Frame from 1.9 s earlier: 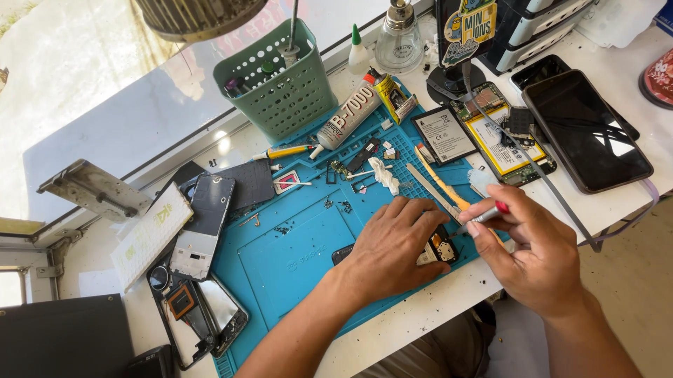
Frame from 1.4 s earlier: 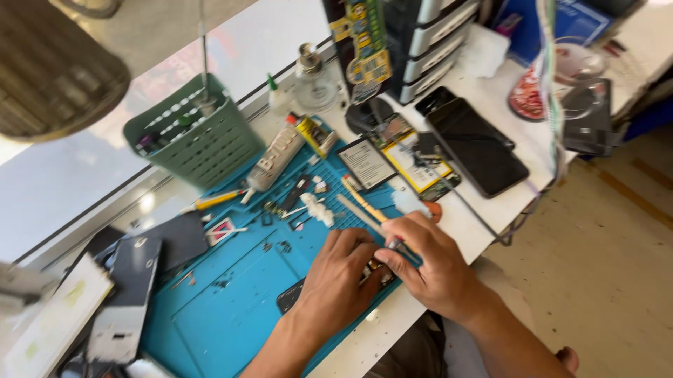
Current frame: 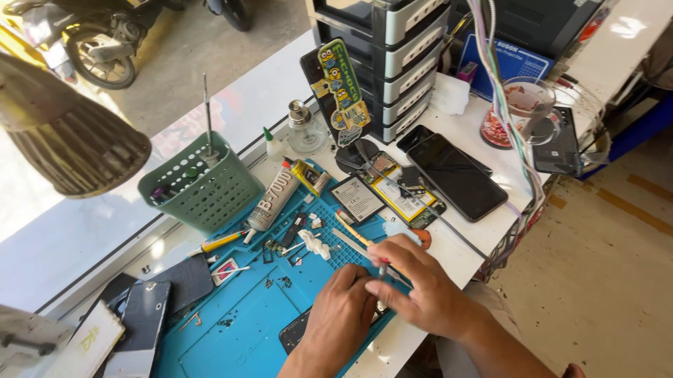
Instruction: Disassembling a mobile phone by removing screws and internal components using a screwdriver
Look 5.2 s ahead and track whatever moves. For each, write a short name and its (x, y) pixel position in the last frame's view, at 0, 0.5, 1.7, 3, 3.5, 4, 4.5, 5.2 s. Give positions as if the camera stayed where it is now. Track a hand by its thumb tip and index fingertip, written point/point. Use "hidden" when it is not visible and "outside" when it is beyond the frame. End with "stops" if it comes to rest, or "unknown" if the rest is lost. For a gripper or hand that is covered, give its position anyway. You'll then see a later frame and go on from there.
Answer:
silver precision screwdriver with red cap: (384, 271) (384, 268) (410, 253) (406, 259) (399, 271) (396, 281) (395, 284) (392, 295)
black smartphone with back cover removed: (334, 320) (335, 320) (342, 325) (344, 329) (353, 314) (352, 315) (352, 313) (329, 318)
left hand: (379, 290)/(374, 283) (379, 287)/(375, 289) (335, 283)/(334, 287) (357, 287)/(359, 287) (366, 304)/(367, 277) (367, 309)/(364, 276) (368, 309)/(365, 277) (381, 315)/(388, 307)
right hand: (371, 284)/(369, 252) (376, 285)/(370, 248) (405, 268)/(418, 224) (402, 273)/(413, 223) (397, 285)/(398, 235) (393, 294)/(387, 257) (388, 299)/(382, 269) (391, 314)/(376, 282)

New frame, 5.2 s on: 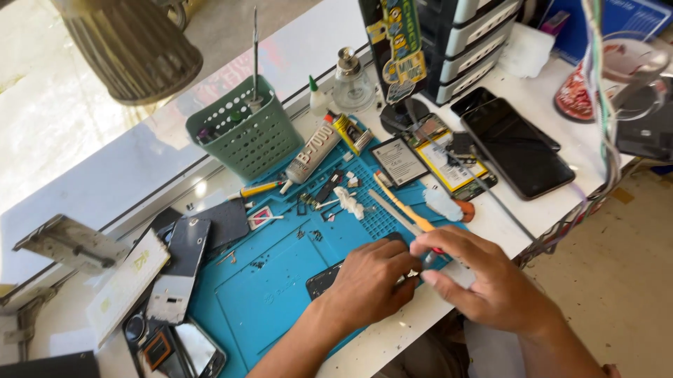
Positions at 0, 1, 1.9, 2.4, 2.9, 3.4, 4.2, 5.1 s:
silver precision screwdriver with red cap: (430, 258) (431, 251) (436, 254) (458, 240) (457, 234) (443, 243) (434, 250) (416, 267)
left hand: (413, 278)/(422, 271) (426, 276)/(417, 272) (427, 275)/(420, 271) (424, 268)/(410, 273) (308, 228)/(316, 235) (331, 242)/(329, 226) (412, 290)/(416, 274) (412, 280)/(412, 274)
right hand: (426, 277)/(415, 243) (423, 266)/(420, 233) (432, 266)/(423, 232) (454, 253)/(460, 206) (453, 247)/(468, 200) (440, 258)/(445, 208) (427, 263)/(426, 224) (408, 282)/(404, 248)

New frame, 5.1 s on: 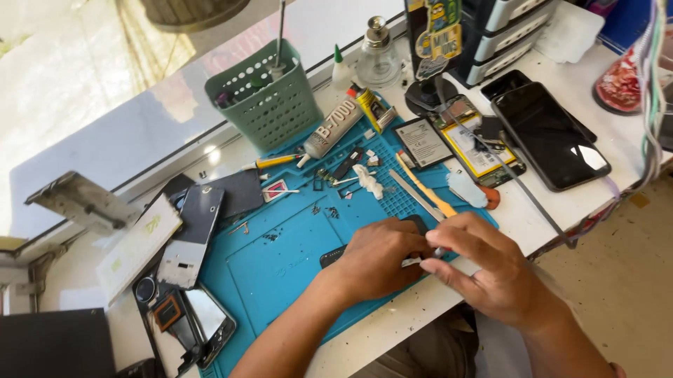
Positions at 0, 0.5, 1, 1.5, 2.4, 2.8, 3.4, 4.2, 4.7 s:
silver precision screwdriver with red cap: (439, 252) (436, 250) (433, 262) (455, 255) (490, 236) (492, 231) (490, 232) (498, 232) (484, 239)
left hand: (428, 266)/(429, 260) (423, 266)/(428, 262) (424, 264)/(414, 269) (423, 264)/(415, 271) (423, 261)/(419, 268) (433, 254)/(423, 263) (430, 257)/(421, 264) (434, 261)/(422, 264) (420, 252)/(415, 253)
right hand: (428, 268)/(429, 232) (432, 262)/(434, 236) (442, 274)/(433, 250) (445, 266)/(446, 243) (483, 249)/(504, 205) (483, 242)/(511, 198) (481, 244)/(502, 201) (488, 245)/(510, 199) (473, 248)/(495, 210)

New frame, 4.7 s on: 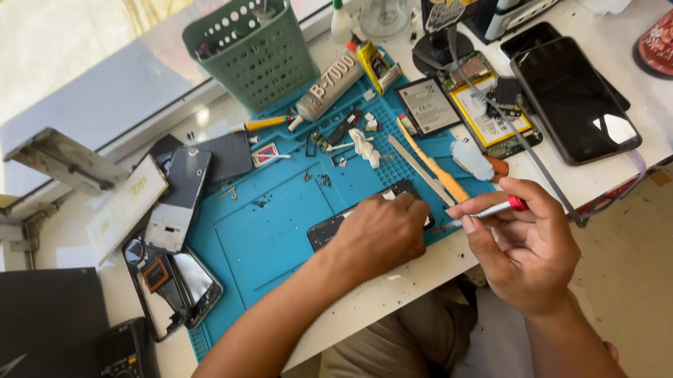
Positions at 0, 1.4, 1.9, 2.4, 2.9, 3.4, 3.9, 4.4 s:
silver precision screwdriver with red cap: (484, 214) (450, 219) (499, 201) (502, 202) stops
left hand: (415, 224)/(410, 225) (412, 227)/(420, 234) (416, 219)/(416, 240) (425, 217)/(418, 226) (336, 173)/(323, 194) (308, 168)/(309, 184) (305, 167)/(312, 180) (302, 168)/(302, 183)
right hand: (471, 224)/(500, 183) (450, 229)/(468, 186) (491, 203)/(541, 163) (493, 204)/(539, 164) (495, 198)/(542, 163) stops

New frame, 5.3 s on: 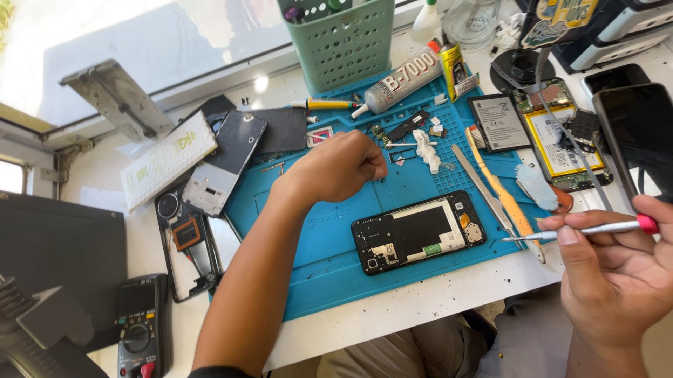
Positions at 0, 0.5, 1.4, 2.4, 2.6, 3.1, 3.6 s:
crumpled white tissue: (427, 150) (427, 150) (427, 150) (462, 132) (447, 131) stops
left hand: (373, 169)/(379, 180) (389, 169)/(401, 185) (364, 166)/(363, 181) (450, 154)/(447, 151) (435, 163)/(431, 158) (436, 164)/(437, 157) (432, 153)/(436, 144)
right hand: (572, 223)/(632, 199) (569, 230)/(633, 203) (568, 228)/(630, 199) (578, 238)/(629, 203) (576, 239)/(627, 202) (567, 238)/(617, 201) (564, 238)/(611, 201)

